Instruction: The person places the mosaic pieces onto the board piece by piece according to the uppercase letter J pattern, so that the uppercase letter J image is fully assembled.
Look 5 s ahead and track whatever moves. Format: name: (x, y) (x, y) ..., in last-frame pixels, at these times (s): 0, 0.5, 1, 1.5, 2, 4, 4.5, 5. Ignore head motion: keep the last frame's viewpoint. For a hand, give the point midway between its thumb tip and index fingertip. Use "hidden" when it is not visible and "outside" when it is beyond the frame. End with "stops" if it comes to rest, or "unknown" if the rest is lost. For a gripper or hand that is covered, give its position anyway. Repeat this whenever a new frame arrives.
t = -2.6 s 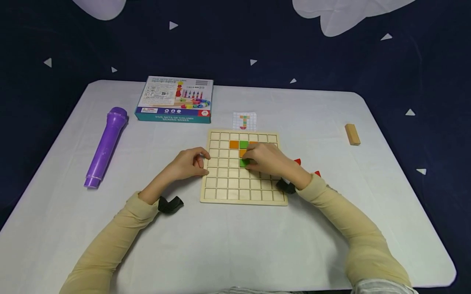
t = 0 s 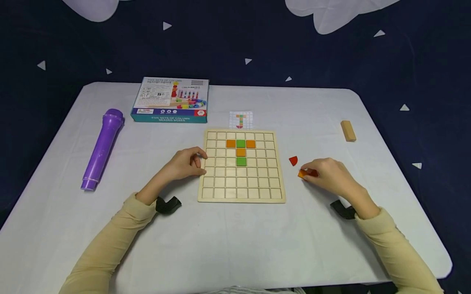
orange square tile: (302, 174) (304, 174) (297, 173) (287, 172) (273, 172) (243, 172) stops
right hand: (304, 174) (305, 175) (299, 173) (288, 172) (274, 172) (242, 174) stops

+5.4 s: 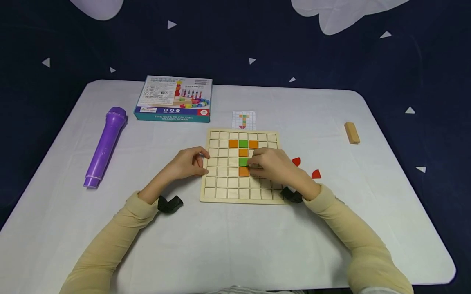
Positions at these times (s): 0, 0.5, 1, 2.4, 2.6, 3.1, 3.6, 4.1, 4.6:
red quarter-circle tile: (297, 162) hidden hidden (294, 165) (291, 165) (284, 168) (272, 171) (260, 175) (250, 181)
right hand: (250, 170) (269, 167) (284, 165) (294, 166) (291, 166) (284, 169) (273, 172) (260, 175) (250, 182)

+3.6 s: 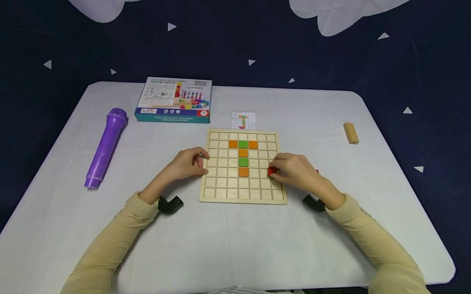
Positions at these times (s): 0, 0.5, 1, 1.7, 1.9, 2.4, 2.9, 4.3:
red quarter-circle tile: (272, 171) (259, 175) (249, 181) (243, 185) stops
right hand: (272, 172) (260, 175) (249, 182) (243, 187) (243, 187) (242, 185) (264, 175) (320, 181)

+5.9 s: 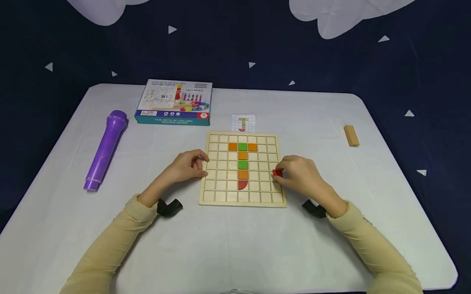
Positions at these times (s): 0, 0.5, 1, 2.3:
red quarter-circle tile: (277, 173) (260, 174) (250, 177) (233, 182)
right hand: (277, 175) (261, 177) (252, 180) (235, 184)

